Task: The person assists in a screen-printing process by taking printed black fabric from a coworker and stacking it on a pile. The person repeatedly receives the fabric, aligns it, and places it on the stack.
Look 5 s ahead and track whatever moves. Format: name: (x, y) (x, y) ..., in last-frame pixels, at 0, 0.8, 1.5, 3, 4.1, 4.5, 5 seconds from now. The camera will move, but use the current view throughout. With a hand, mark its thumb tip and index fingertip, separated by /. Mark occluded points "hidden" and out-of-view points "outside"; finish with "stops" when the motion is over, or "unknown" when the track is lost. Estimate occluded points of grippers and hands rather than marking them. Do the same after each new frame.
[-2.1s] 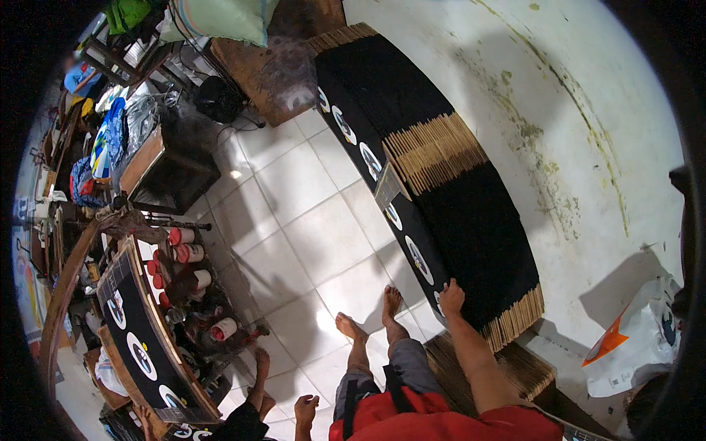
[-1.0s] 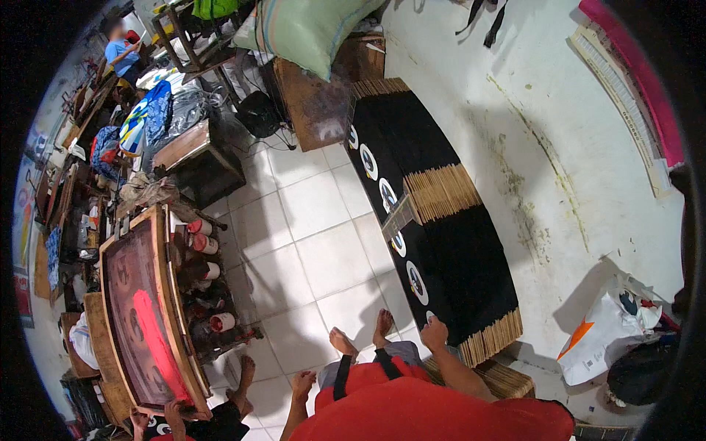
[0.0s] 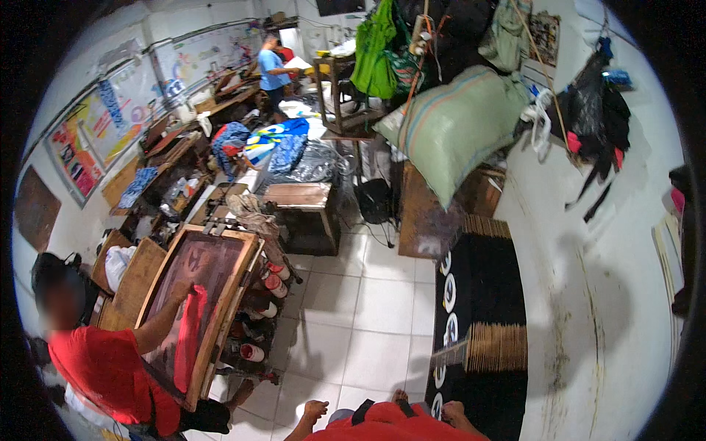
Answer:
left hand: (327, 403)/(327, 405) (339, 399)/(339, 405) (356, 430)/(359, 434) (343, 422)/(343, 426) (270, 417)/(273, 419) (269, 409)/(271, 412) (290, 399)/(293, 403)
right hand: (443, 409)/(442, 411) (432, 385)/(432, 386) (419, 345)/(418, 346) (424, 370)/(424, 371) (408, 369)/(408, 372) (357, 360)/(356, 359) (392, 380)/(397, 382)

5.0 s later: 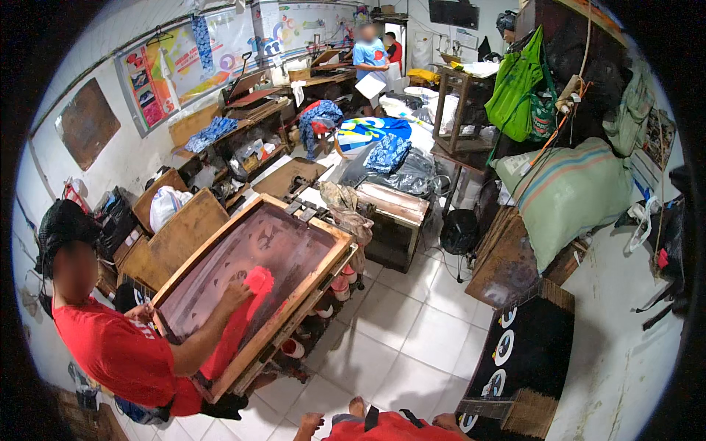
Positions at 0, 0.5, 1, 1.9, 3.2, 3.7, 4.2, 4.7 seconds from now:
board with printed black fabric: hidden hidden (264, 306) (281, 322) (463, 384) (454, 369) (472, 380) (503, 357)
left hand: (322, 413)/(324, 417) (334, 425)/(335, 430) (229, 395)/(229, 393) (193, 398)/(189, 397) (493, 333)/(472, 312) (476, 385)/(481, 370) (373, 404)/(372, 393) (385, 411)/(380, 412)
right hand: (429, 421)/(432, 424) (444, 411)/(440, 411) (385, 393)/(385, 392) (347, 373)/(351, 373) outside (475, 400)/(481, 391) (482, 390)/(488, 389) (512, 372)/(519, 369)

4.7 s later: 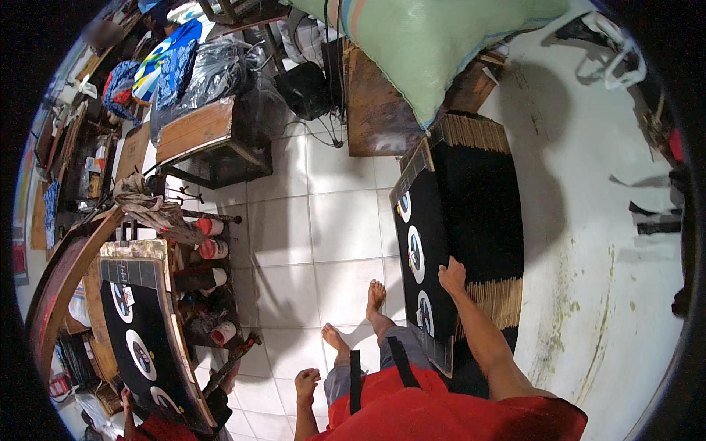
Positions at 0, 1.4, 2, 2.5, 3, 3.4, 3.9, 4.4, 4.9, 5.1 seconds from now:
board with printed black fabric: (420, 254) (430, 211) (433, 217) (431, 220) (429, 217) stops
left hand: (317, 371)/(315, 371) (311, 373)/(310, 374) (310, 367)/(309, 367) (284, 364)/(284, 363) (271, 342)/(273, 342) (290, 365)/(292, 367) (307, 338)/(307, 340) (305, 371)/(307, 373) (306, 354)/(306, 347) (316, 359)/(316, 360)
right hand: (442, 267)/(452, 257) (444, 230)/(451, 228) (462, 264)/(473, 259) (454, 312)/(457, 310) (452, 311)/(457, 305) (427, 334)/(436, 329) (429, 362)/(434, 362) (429, 324)/(433, 320) (414, 315)/(413, 309) (418, 310)/(418, 308)

